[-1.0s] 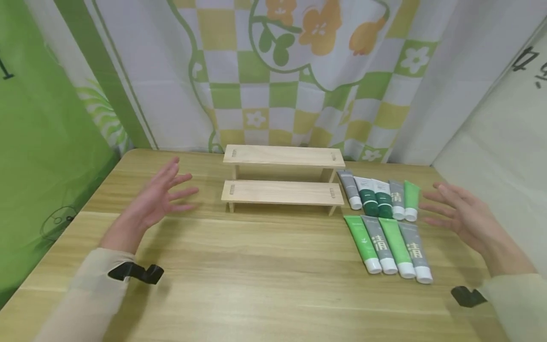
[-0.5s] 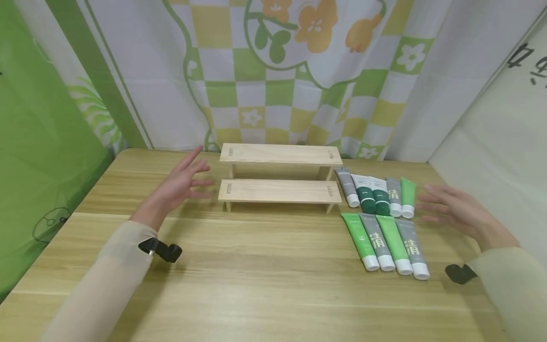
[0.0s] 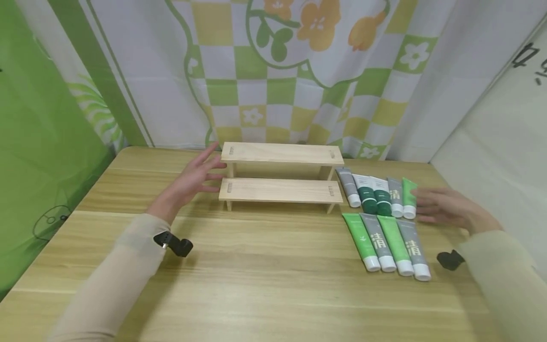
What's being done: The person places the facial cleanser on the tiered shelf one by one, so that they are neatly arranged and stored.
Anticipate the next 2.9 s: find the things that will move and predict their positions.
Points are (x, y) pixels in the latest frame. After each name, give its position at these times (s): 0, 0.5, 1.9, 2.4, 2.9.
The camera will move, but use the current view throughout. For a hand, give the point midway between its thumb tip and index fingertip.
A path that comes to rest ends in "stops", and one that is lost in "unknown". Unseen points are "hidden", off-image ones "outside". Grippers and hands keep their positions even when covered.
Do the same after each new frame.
right hand: (416, 192) (415, 195) (412, 203) (410, 203) unknown

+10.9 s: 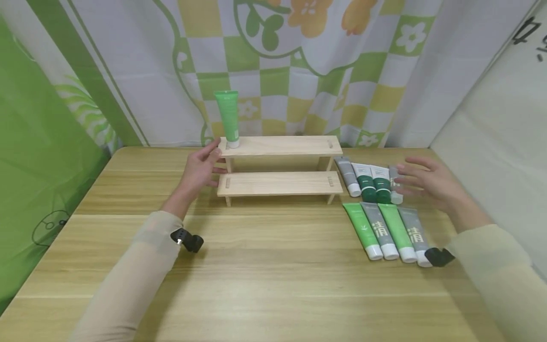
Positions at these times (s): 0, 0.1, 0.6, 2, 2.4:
right hand: (405, 164) (408, 165) (414, 171) (402, 179) (400, 181)

